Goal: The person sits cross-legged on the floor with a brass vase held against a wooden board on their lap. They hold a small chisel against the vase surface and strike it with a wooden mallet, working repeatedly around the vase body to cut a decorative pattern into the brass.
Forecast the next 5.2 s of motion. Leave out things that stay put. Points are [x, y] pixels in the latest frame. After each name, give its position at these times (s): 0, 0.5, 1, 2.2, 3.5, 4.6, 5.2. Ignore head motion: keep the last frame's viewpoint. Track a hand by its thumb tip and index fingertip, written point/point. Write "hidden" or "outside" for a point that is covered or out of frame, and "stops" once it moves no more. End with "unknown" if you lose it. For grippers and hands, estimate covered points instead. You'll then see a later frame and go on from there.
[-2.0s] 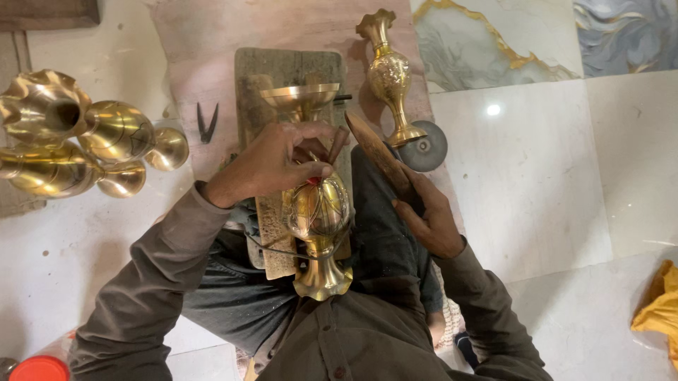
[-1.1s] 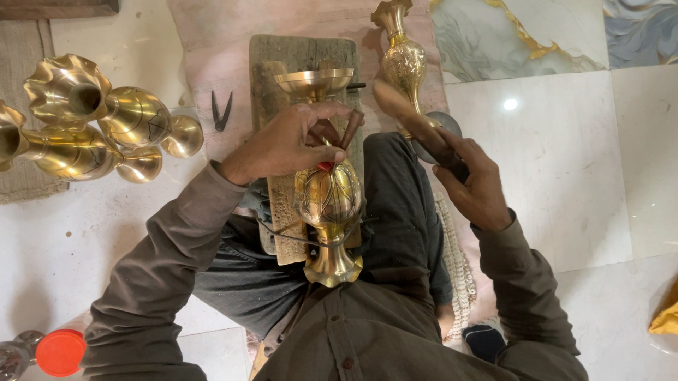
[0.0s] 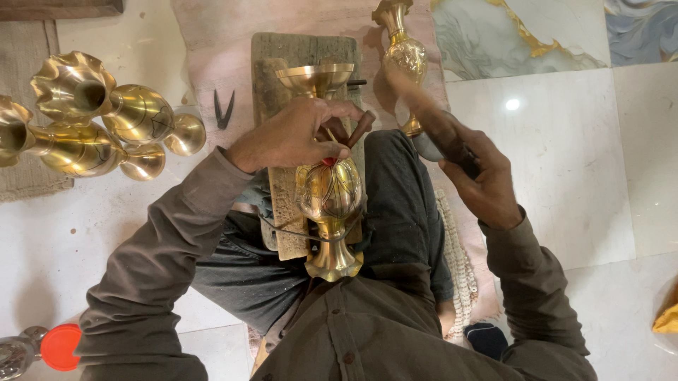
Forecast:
wooden mallet stick: [430, 120] [439, 122] [449, 159] [407, 193] [425, 134] [389, 81] [360, 48]
small chisel: [357, 133] [360, 138] [368, 150] [368, 159] [361, 140] [316, 133] [310, 136]
left hand: [348, 152]/[365, 118] [348, 156]/[368, 121] [348, 166]/[375, 137] [348, 168]/[378, 149] [349, 156]/[361, 137] [324, 150]/[308, 129] [320, 148]/[304, 129]
right hand: [442, 163]/[450, 122] [440, 166]/[451, 123] [440, 187]/[450, 163] [427, 225]/[422, 190] [449, 168]/[444, 131] [423, 81]/[377, 64] [420, 71]/[376, 37]

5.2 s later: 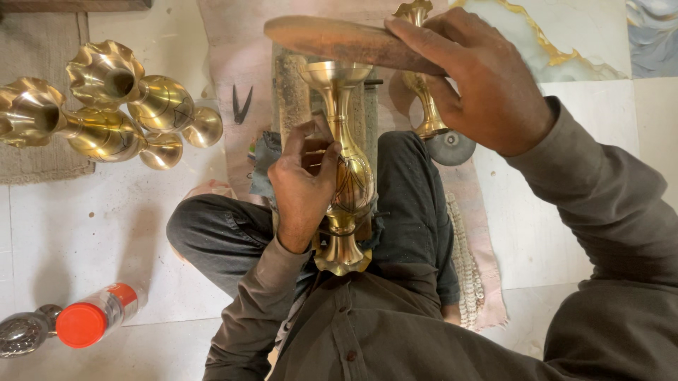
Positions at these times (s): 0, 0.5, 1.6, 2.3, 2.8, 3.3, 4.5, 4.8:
wooden mallet stick: [379, 48] [434, 120] [456, 95] [409, 164] [443, 143] [501, 156] [473, 204] [446, 187]
small chisel: [325, 132] [350, 119] [364, 125] [364, 132] [373, 138] [380, 147] [383, 170] [379, 168]
left hand: [334, 145]/[319, 125] [349, 137]/[349, 99] [358, 142]/[370, 104] [357, 151]/[371, 112] [360, 149]/[381, 116] [363, 157]/[391, 129] [360, 168]/[394, 162] [359, 167]/[391, 156]
right hand: [437, 72]/[396, 36] [461, 147]/[442, 114] [454, 145]/[463, 94] [439, 189]/[425, 154] [462, 175]/[462, 141] [472, 200]/[503, 164] [457, 219]/[485, 194] [462, 213]/[469, 190]

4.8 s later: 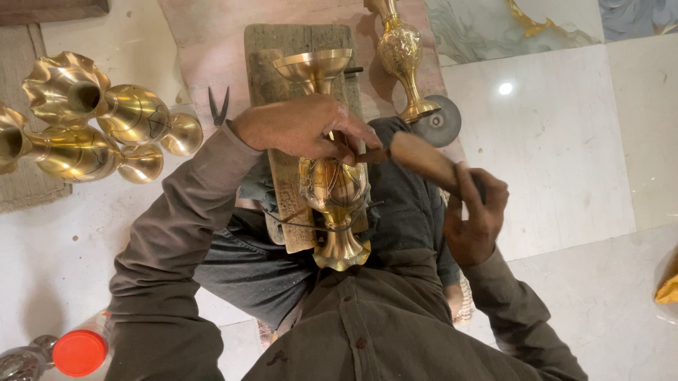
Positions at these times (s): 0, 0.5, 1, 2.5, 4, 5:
wooden mallet stick: [436, 169] [438, 106] [430, 60] [396, 58] [402, 94] [408, 94]
small chisel: [368, 158] [356, 132] [345, 124] [335, 123] [333, 134] [339, 146]
left hand: [347, 159]/[379, 144] [348, 147]/[365, 115] [340, 142]/[347, 110] [334, 144]/[331, 110] [334, 153]/[327, 123] [339, 161]/[336, 129]
right hand: [454, 194]/[459, 170] [459, 146]/[464, 103] [447, 108]/[450, 54] [436, 93]/[412, 43] [436, 101]/[400, 80] [440, 125]/[425, 81]

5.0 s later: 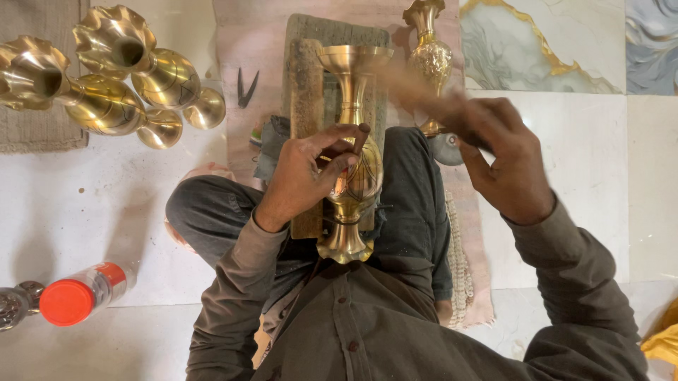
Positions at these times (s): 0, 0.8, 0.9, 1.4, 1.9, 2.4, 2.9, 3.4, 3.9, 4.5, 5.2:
wooden mallet stick: [436, 104] [452, 113] [441, 125] [402, 138] [397, 135] [388, 135] [422, 150] [464, 116] [406, 44] [387, 57] [427, 82]
small chisel: [358, 144] [361, 151] [362, 149] [298, 117] [290, 114] [294, 119] [335, 124] [339, 119] [338, 118] [324, 136] [328, 137]
left hand: [356, 158]/[359, 127] [356, 165]/[365, 133] [352, 165]/[361, 136] [307, 123]/[285, 103] [298, 112]/[282, 100] [305, 114]/[295, 111] [342, 141]/[339, 115] [345, 135]/[335, 99] [344, 134]/[333, 99] [337, 146]/[314, 122] [340, 143]/[313, 119]
right hand: [461, 139]/[456, 93] [466, 153]/[479, 106] [465, 154]/[452, 132] [380, 158]/[379, 141] [361, 183]/[377, 132] [366, 198]/[387, 151] [455, 177]/[440, 134] [489, 119]/[459, 100] [445, 68]/[405, 27] [422, 67]/[360, 45] [431, 87]/[394, 71]

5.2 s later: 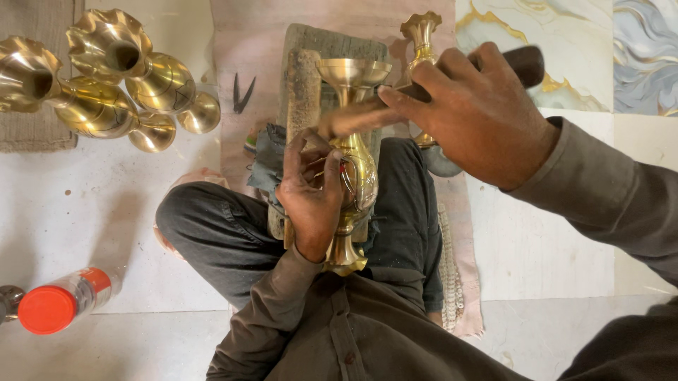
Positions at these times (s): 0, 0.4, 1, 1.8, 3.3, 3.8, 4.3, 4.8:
wooden mallet stick: [424, 97] [415, 74] [441, 71] [477, 119] [473, 172] [473, 114] [456, 144] [423, 69]
small chisel: [323, 147] [324, 147] [337, 125] [377, 137] [385, 152] [372, 127] [333, 119] [335, 118]
left hand: [335, 153]/[309, 128] [335, 153]/[310, 127] [342, 140]/[328, 105] [365, 152]/[382, 118] [370, 163]/[399, 140] [364, 143]/[377, 116] [341, 136]/[325, 95] [341, 132]/[327, 96]
right hand: [427, 103]/[391, 85] [417, 84]/[372, 67] [456, 74]/[415, 45] [472, 172]/[481, 126] [471, 198]/[483, 165] [468, 158]/[479, 108] [479, 154]/[449, 130] [457, 74]/[420, 34]

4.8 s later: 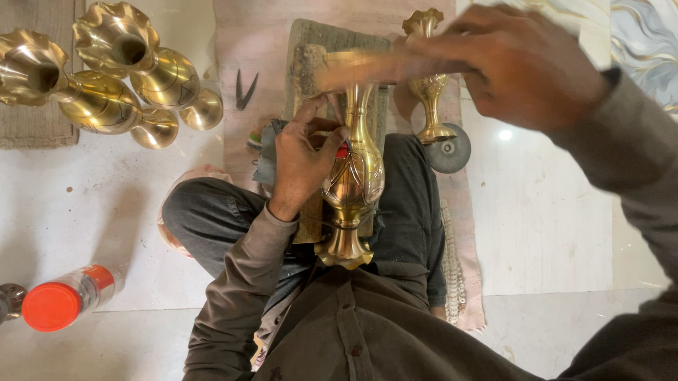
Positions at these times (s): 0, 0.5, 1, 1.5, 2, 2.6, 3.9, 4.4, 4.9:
wooden mallet stick: [429, 64] [403, 53] [420, 67] [453, 100] [385, 60] [389, 90] [447, 83] [443, 83] [445, 106]
small chisel: [339, 113] [338, 115] [327, 116] [329, 127] [326, 132] [320, 156] [348, 127] [363, 126] [360, 129]
left hand: [345, 128]/[331, 92] [345, 132]/[327, 99] [336, 131]/[314, 97] [341, 140]/[320, 109] [337, 144]/[314, 115] [340, 162]/[328, 155] [350, 144]/[344, 108] [360, 143]/[366, 106] [359, 146]/[361, 112]
right hand: [462, 69]/[427, 29] [427, 59]/[377, 27] [459, 78]/[415, 52] [464, 100]/[428, 84] [422, 76]/[376, 46] [391, 105]/[348, 89] [476, 88]/[441, 65] [471, 117]/[455, 78] [472, 123]/[463, 82]

